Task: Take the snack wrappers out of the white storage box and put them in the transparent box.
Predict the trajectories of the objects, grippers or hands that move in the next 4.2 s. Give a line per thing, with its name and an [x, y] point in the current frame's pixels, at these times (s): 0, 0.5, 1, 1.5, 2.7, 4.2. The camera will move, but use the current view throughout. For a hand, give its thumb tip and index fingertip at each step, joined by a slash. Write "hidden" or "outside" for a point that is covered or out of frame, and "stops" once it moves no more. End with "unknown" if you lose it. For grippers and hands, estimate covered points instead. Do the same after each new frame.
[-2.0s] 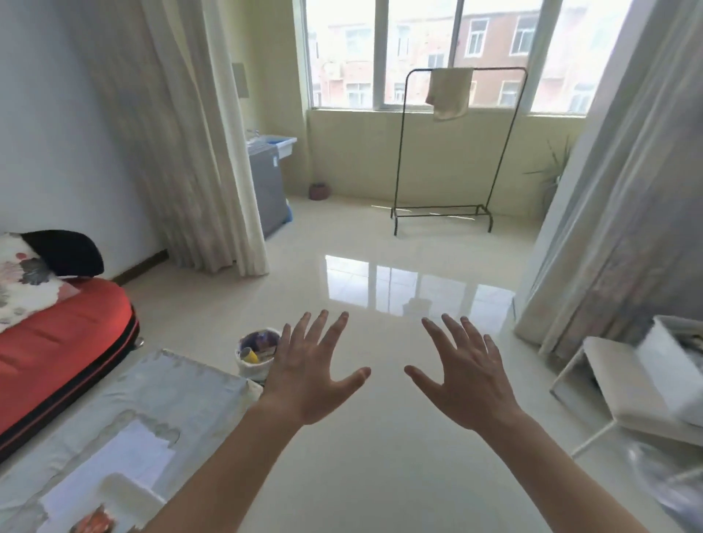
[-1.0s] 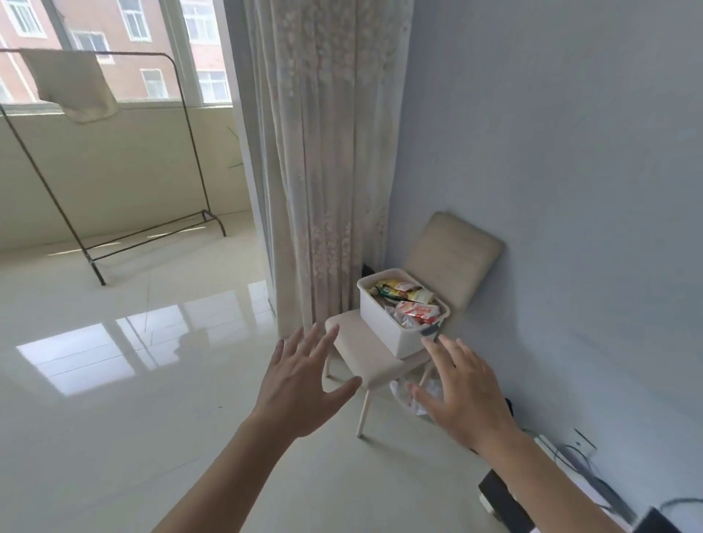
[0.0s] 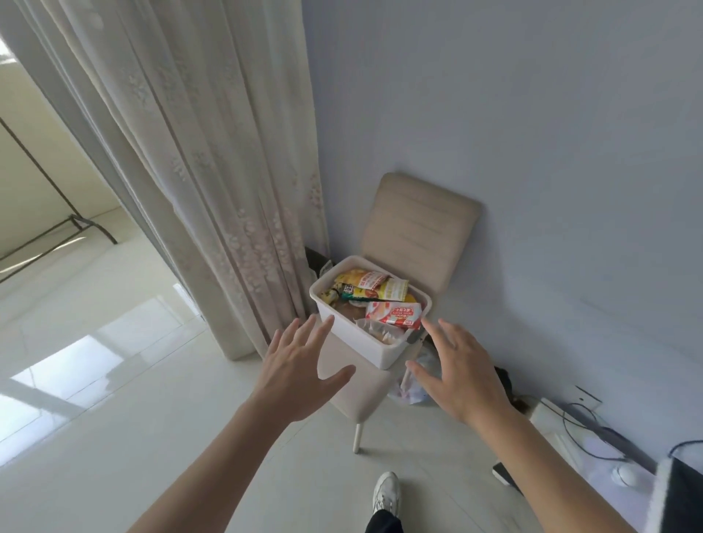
orange cashew snack pouch: [360, 279] [360, 279] [360, 279] [360, 279] [362, 279] [390, 187]
yellow walnut snack pouch: [388, 289] [388, 289] [388, 289] [388, 289] [391, 282] [466, 195]
left hand: [355, 362]/[331, 310] [356, 264]/[339, 235] [350, 242]/[342, 226] [353, 261]/[347, 254] [366, 271]/[355, 264] [379, 180]/[396, 166]
right hand: [409, 358]/[425, 318] [409, 266]/[421, 245] [396, 255]/[410, 238] [395, 266]/[410, 256] [394, 284]/[401, 276] [465, 227]/[490, 200]

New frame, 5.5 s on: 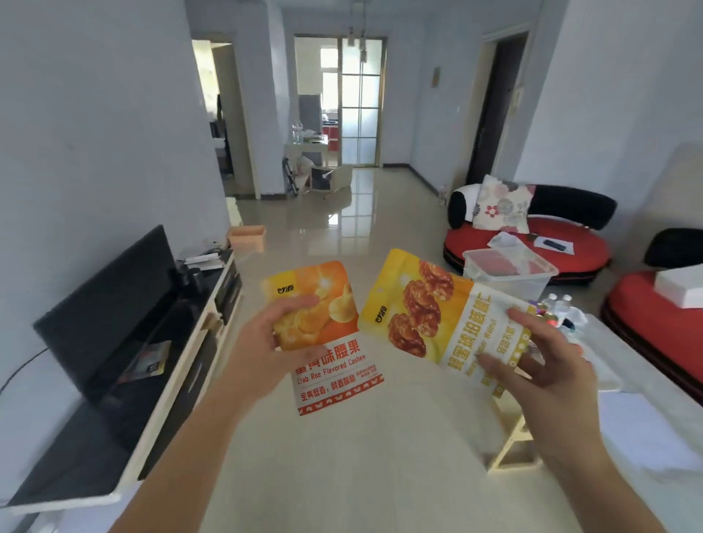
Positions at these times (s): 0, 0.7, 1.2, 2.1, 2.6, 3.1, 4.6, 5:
orange cashew snack pouch: [322, 336] [446, 245] [462, 221] [508, 208] [508, 200] [511, 220] [498, 216] hidden
yellow walnut snack pouch: [448, 322] [539, 259] [532, 230] [550, 204] [534, 199] [530, 218] [503, 223] hidden
left hand: [328, 351]/[319, 301] [446, 261]/[450, 230] [462, 237]/[468, 214] [507, 221]/[513, 206] [507, 217]/[518, 207] [509, 236]/[520, 230] [519, 236]/[553, 243] [474, 266]/[519, 284]
right hand: [483, 364]/[504, 318] [563, 297]/[589, 271] [545, 259]/[569, 244] [554, 226]/[570, 216] [534, 220]/[550, 215] [526, 236]/[539, 234] [523, 249]/[549, 259] [457, 287]/[465, 306]

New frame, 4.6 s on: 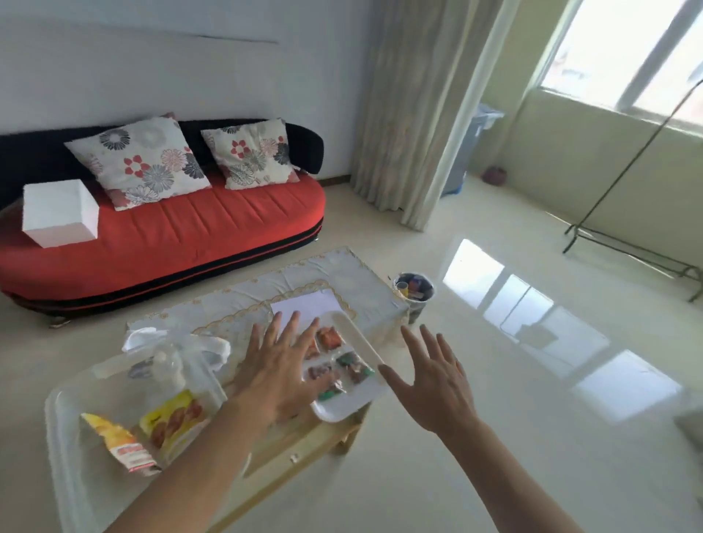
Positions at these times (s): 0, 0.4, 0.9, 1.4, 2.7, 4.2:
left hand: [342, 366]/[317, 310] [641, 435]/[594, 356] outside outside outside outside
right hand: [383, 361]/[408, 321] [694, 462]/outside outside outside outside outside

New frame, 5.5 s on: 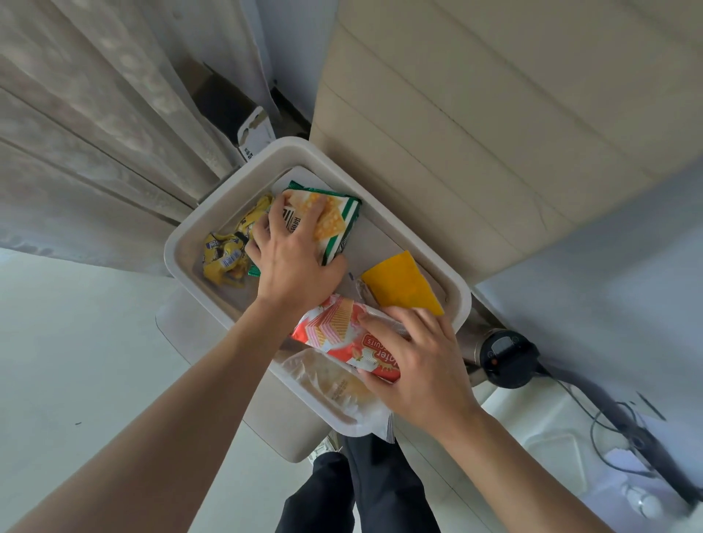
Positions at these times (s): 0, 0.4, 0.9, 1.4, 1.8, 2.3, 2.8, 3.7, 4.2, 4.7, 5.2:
green and white cracker packet: [312, 225] [238, 169] hidden hidden hidden hidden hidden hidden hidden hidden hidden
red wafer biscuit packet: [351, 337] [351, 321] hidden hidden hidden hidden hidden hidden hidden hidden hidden
left hand: [341, 255]/[320, 200] [309, 222]/[273, 129] unknown
right hand: [360, 367]/[366, 318] [361, 365]/[381, 291] unknown

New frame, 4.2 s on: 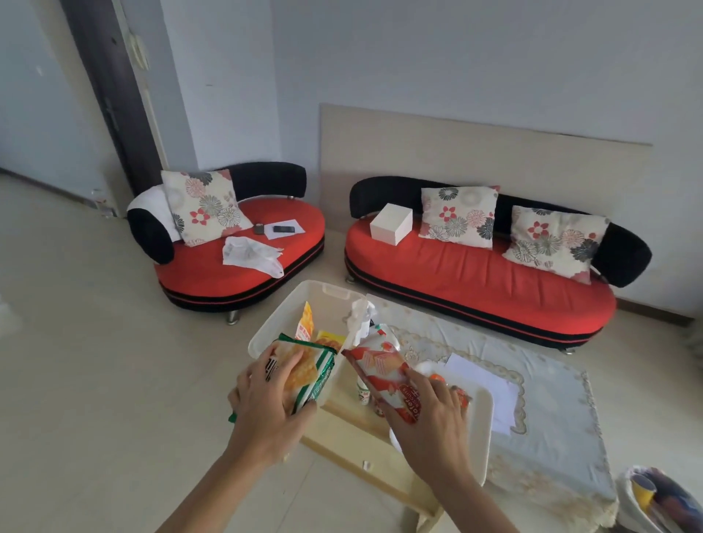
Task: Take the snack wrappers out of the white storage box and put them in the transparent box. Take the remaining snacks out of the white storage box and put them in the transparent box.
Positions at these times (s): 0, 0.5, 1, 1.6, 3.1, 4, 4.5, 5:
green and white cracker packet: [294, 376] [264, 307] [278, 298] [286, 318] hidden hidden hidden hidden
red wafer biscuit packet: [384, 380] [329, 314] [324, 306] [321, 323] hidden hidden hidden hidden
left hand: [309, 403]/[300, 350] [271, 327]/[273, 291] [287, 311]/[287, 289] [298, 328]/[295, 310] outside unknown
right hand: [384, 400]/[407, 369] [318, 327]/[350, 315] [314, 312]/[340, 311] [307, 329]/[335, 327] outside unknown

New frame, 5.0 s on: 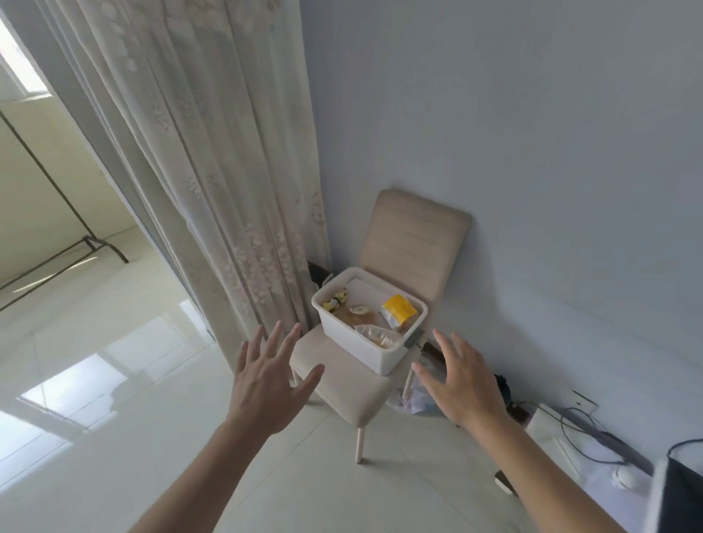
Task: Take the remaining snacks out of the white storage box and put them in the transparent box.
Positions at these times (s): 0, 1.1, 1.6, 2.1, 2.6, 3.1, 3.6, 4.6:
small yellow snack packets: [335, 300] [335, 300] [335, 300] [342, 295] [343, 301] [343, 295] [341, 274] [389, 227]
wrapped bread with round label: [356, 315] [356, 315] [356, 315] [357, 313] [358, 318] [361, 315] [366, 291] [432, 267]
left hand: [320, 364]/[298, 320] [329, 241]/[328, 229] [339, 283]/[339, 273] [348, 303]/[348, 288] [344, 306]/[349, 290] [340, 300]/[348, 284] [339, 280]/[346, 264] [380, 242]/[398, 214]
right hand: [414, 362]/[437, 329] [358, 252]/[379, 245] [350, 286]/[368, 278] [344, 308]/[362, 298] [343, 314]/[361, 301] [350, 310]/[363, 302] [353, 281]/[368, 281] [403, 249]/[430, 249]

